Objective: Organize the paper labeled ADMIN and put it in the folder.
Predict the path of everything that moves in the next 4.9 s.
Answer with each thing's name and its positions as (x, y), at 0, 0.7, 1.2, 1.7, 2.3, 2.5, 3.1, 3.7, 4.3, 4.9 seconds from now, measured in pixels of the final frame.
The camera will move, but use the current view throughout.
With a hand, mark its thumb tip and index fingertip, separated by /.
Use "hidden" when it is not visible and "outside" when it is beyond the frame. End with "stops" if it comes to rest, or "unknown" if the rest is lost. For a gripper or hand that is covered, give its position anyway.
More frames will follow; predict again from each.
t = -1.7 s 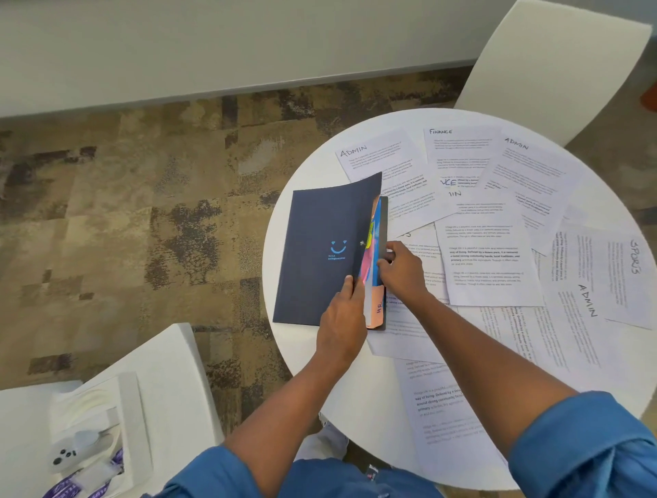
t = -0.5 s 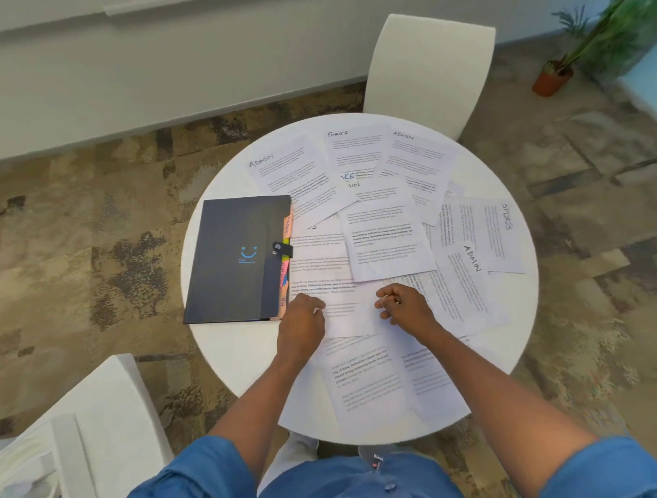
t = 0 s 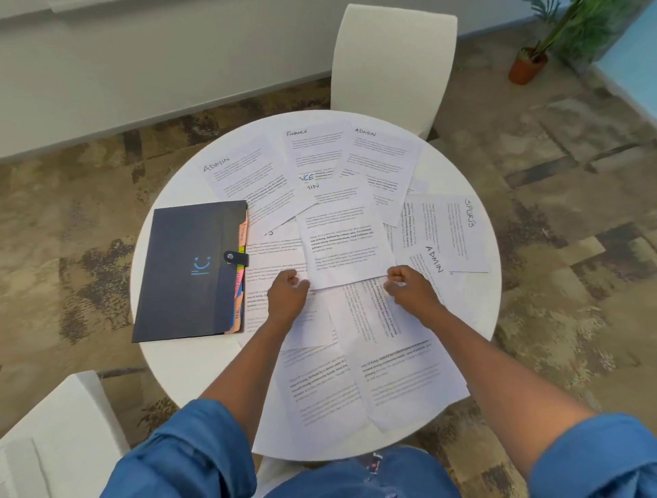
paper labeled ADMIN: (344, 231) (346, 237) (356, 286) (346, 309) (303, 307) (288, 304) (265, 278) (246, 277) (259, 283) (277, 314)
paper labeled ADMIN: (257, 185) (257, 185) (257, 185) (257, 185) (257, 185) (257, 185) (257, 185) (253, 178) (313, 147) (325, 251)
left hand: (305, 282)/(296, 274) (320, 289)/(325, 281) (312, 346)/(320, 340) (318, 341)/(317, 332) (282, 333)/(278, 325) (269, 328)/(264, 315) (239, 295)/(241, 290) (221, 291)/(223, 287) (231, 296)/(232, 293) (264, 298)/(270, 294)
right hand: (384, 284)/(387, 274) (399, 277)/(404, 274) (399, 305)/(400, 300) (390, 335)/(386, 329) (382, 321)/(376, 321) (365, 290)/(360, 291) (302, 203)/(304, 200) (301, 200)/(307, 192) (358, 185)/(358, 182) (379, 288)/(375, 282)

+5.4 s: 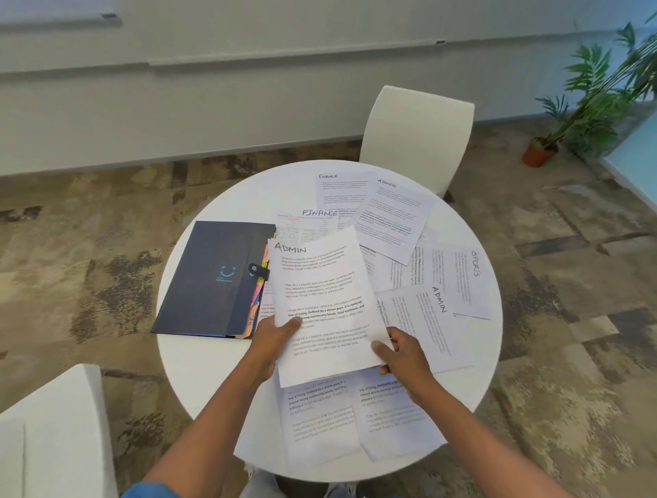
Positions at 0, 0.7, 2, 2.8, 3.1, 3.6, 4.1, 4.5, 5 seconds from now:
paper labeled ADMIN: (328, 305) (347, 300) (347, 318) (323, 318) (312, 318) (310, 314) (303, 304) (294, 305) (308, 337)
paper labeled ADMIN: (424, 324) (424, 324) (424, 324) (424, 324) (418, 330) (417, 328) (436, 309) (443, 297) (393, 325)
left hand: (301, 321)/(300, 314) (316, 321)/(317, 312) (309, 322)/(306, 314) (297, 332)/(300, 328) (288, 335)/(291, 332) (288, 327)/(293, 324) (284, 320)/(286, 312) (274, 321)/(279, 316) (296, 328)/(303, 327)
right hand: (375, 343)/(373, 336) (372, 324)/(381, 308) (392, 331)/(392, 318) (428, 359)/(434, 356) (436, 362)/(472, 359) (455, 361)/(469, 358) (477, 309)/(481, 311) (482, 287)/(478, 289) (423, 304)/(421, 309)

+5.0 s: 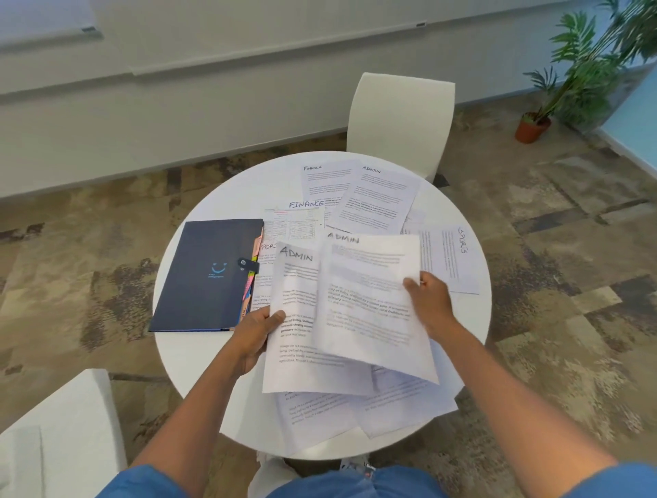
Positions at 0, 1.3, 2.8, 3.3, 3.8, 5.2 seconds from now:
paper labeled ADMIN: (374, 302) (331, 319) (345, 286) (353, 280) (353, 280) (219, 323)
left hand: (283, 314)/(291, 313) (297, 313)/(301, 307) (302, 292)/(305, 281) (302, 292)/(308, 285) (299, 290)/(306, 284) (201, 328)/(203, 325)
right hand: (405, 281)/(404, 286) (372, 297)/(380, 293) (383, 292)/(383, 286) (391, 294)/(387, 284) (392, 296)/(390, 293) (359, 343)/(356, 337)

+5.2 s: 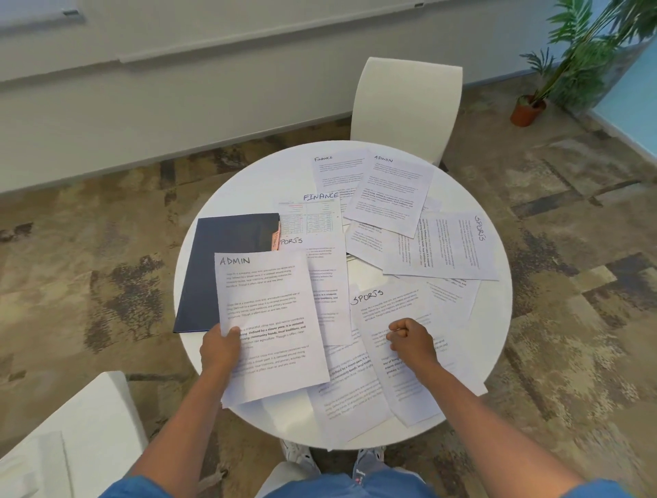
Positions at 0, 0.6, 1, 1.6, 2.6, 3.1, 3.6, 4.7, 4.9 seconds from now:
paper labeled ADMIN: (270, 324) (288, 297) (299, 284) (308, 278) (314, 282) (330, 300) (313, 308) hidden hidden
paper labeled ADMIN: (389, 193) (389, 193) (389, 193) (389, 191) (396, 192) (396, 219) (362, 282) (357, 281) (353, 297)
left hand: (234, 328)/(234, 324) (254, 300)/(258, 295) (271, 288)/(273, 286) (283, 282)/(285, 281) (287, 286)/(288, 286) (300, 294)/(301, 290) (314, 285)/(317, 286) (325, 299)/(323, 288) (323, 304)/(322, 294)
right hand: (392, 335)/(389, 329) (378, 302)/(376, 297) (406, 249)/(404, 248) (399, 230)/(420, 226) (418, 230)/(414, 224) (432, 269)/(429, 263) (416, 322)/(411, 317) (388, 296)/(392, 278) (396, 300)/(396, 286)

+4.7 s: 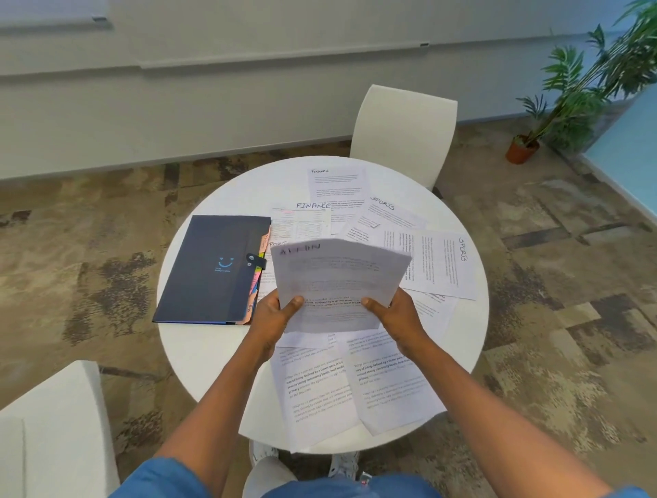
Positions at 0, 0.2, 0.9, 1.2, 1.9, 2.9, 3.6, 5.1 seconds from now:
paper labeled ADMIN: (337, 284) (332, 299) (336, 296) (337, 296) (341, 303) (303, 299) (304, 297) (305, 282)
left hand: (302, 297)/(301, 287) (300, 302)/(300, 293) (299, 303)/(298, 295) (301, 308)/(300, 299) (299, 299)/(305, 297) (234, 291)/(235, 293) (248, 298)/(230, 271) (226, 302)/(222, 282)
right hand: (362, 298)/(368, 281) (371, 303)/(373, 290) (377, 307)/(378, 293) (382, 306)/(379, 294) (386, 298)/(379, 298) (344, 315)/(341, 307) (347, 315)/(348, 308) (341, 299)/(340, 292)

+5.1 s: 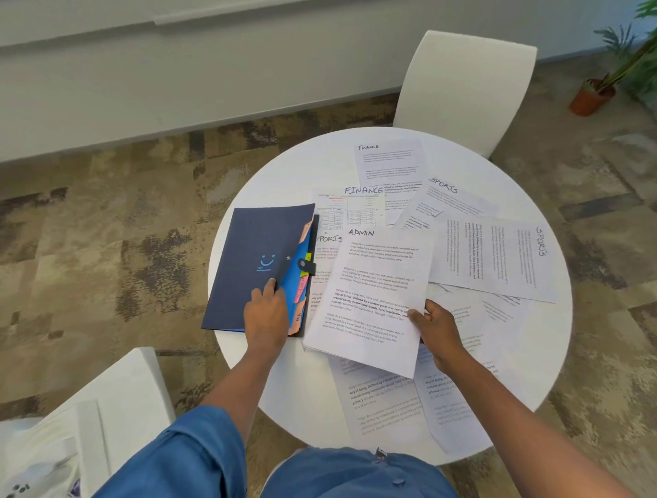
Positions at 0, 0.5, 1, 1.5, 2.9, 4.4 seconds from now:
navy folder with smiley face: (261, 268) (262, 268) (263, 269) (259, 274) (245, 272) (240, 264)
paper labeled ADMIN: (374, 298) (384, 302) (373, 291) (366, 286) (323, 273) (292, 254)
left hand: (284, 311)/(277, 289) (284, 314)/(276, 283) (278, 320)/(286, 276) (280, 318)/(277, 303) (258, 319)/(262, 305) (244, 303)/(252, 272)
right hand: (410, 311)/(408, 301) (421, 314)/(419, 305) (410, 303)/(408, 294) (403, 300)/(401, 291) (352, 284)/(351, 281) (321, 260)/(316, 259)

